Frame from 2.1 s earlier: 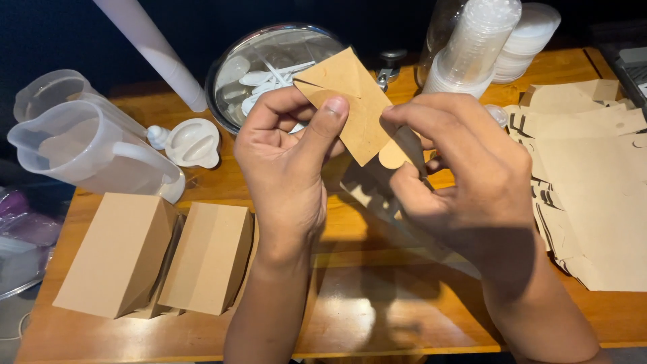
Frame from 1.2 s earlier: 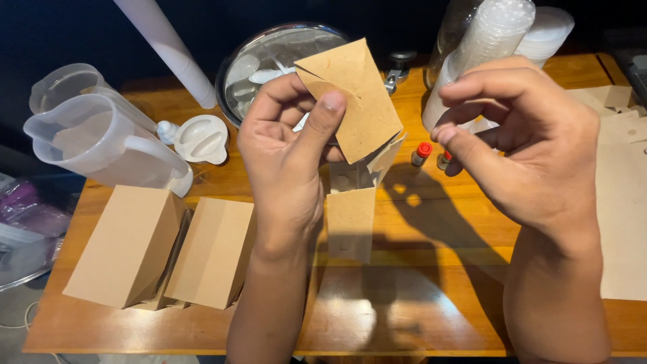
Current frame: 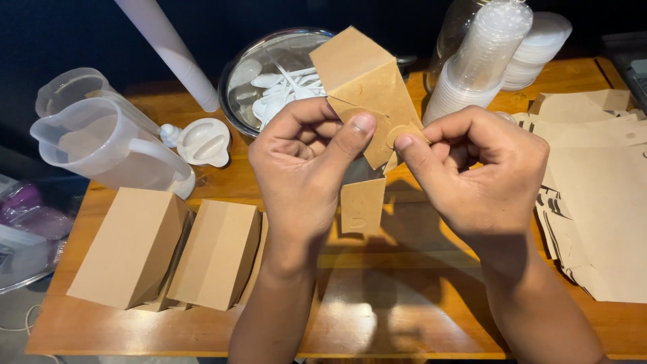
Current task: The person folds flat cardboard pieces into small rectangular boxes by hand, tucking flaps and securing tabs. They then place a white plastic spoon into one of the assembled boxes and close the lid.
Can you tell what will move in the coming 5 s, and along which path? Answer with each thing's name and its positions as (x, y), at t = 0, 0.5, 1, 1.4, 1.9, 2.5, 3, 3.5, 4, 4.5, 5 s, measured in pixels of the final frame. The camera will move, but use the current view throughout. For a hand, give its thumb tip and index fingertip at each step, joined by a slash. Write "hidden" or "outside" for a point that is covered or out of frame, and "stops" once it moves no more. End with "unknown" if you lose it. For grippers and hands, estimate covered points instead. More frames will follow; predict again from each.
brown cardboard box: (369, 121) (361, 126) (372, 136) (428, 177) (414, 275) (406, 282) (395, 277) (393, 274) (392, 297) (208, 243) (192, 245)
left hand: (368, 121)/(344, 116) (369, 115)/(350, 111) (392, 126)/(368, 127) (465, 282)/(468, 274) (333, 350)/(335, 261) (392, 350)/(354, 284) (393, 352)/(351, 278) (387, 353)/(349, 283) outside/(373, 318) (229, 299)/(178, 278) (126, 298)/(82, 270)
right hand: (400, 134)/(422, 150) (396, 139)/(410, 122) (410, 127)/(417, 131) (544, 184)/(428, 157) (485, 302)/(464, 270) (427, 316)/(446, 249) (411, 308)/(430, 248) (403, 307)/(423, 246) (426, 317)/(396, 271) (412, 298)/(407, 276) (401, 299)/(399, 277)

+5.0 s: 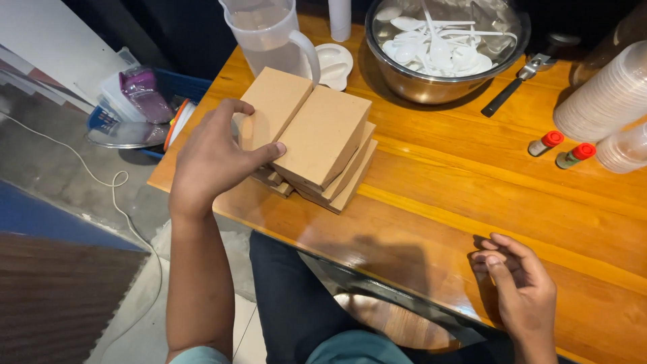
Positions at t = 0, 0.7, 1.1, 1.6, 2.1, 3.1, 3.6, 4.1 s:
brown cardboard box: (271, 109) (508, 198) (511, 182) (496, 177) (486, 182) (471, 153) (481, 164) (470, 171)
white plastic spoon: hidden hidden hidden hidden hidden (426, 15) (515, 137) (466, 189)
left hand: (281, 147)/(249, 115) (542, 196)/(515, 107) (501, 157)/(475, 137) (459, 208)/(467, 128) (460, 199)/(470, 157) (439, 184)/(441, 124) (457, 199)/(452, 132) (448, 205)/(445, 147)
right hand: (492, 257)/(493, 239) (574, 269)/(565, 174) (533, 190)/(531, 137) (554, 131)/(538, 112) (518, 116)/(502, 110) (439, 26)/(440, 23) (513, 151)/(507, 131) (469, 203)/(473, 198)

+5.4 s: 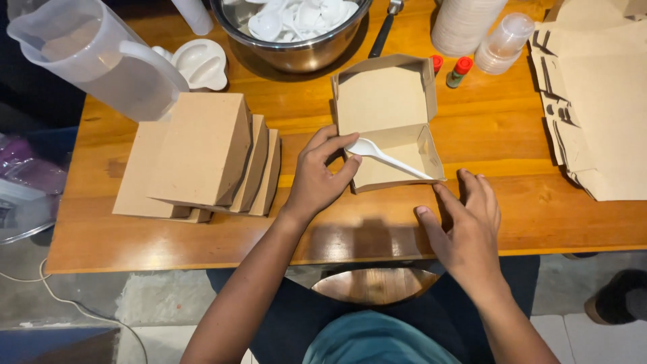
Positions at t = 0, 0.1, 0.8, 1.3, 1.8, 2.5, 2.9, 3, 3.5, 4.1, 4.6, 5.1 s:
brown cardboard box: (387, 124) (390, 123) (400, 32) (404, 43) (411, 54) (404, 52) (415, 56) (408, 68) (396, 74) (399, 82) (397, 80) (393, 81)
white plastic spoon: (386, 159) (386, 159) (432, 52) (415, 52) (406, 61) (412, 62) (406, 69) (400, 79) (405, 87) hidden hidden hidden
left hand: (355, 159)/(356, 136) (356, 154)/(356, 131) (388, 103)/(337, 97) (359, 72)/(332, 44) (390, 99)/(362, 44) (357, 105)/(353, 49) (377, 83)/(366, 42) (381, 99)/(367, 49) (355, 97)/(354, 72) (398, 99)/(377, 59) (402, 104)/(373, 56) (401, 105)/(365, 56)
right hand: (421, 207)/(438, 187) (418, 196)/(440, 177) (474, 42)/(459, 15) (441, 50)/(476, 2) (432, 60)/(471, 4) (448, 46)/outside (437, 56)/(467, 7) (429, 63)/(461, 10) (435, 59)/(456, 9) (414, 76)/(434, 31) (406, 75)/(424, 36) (412, 59)/(416, 38)

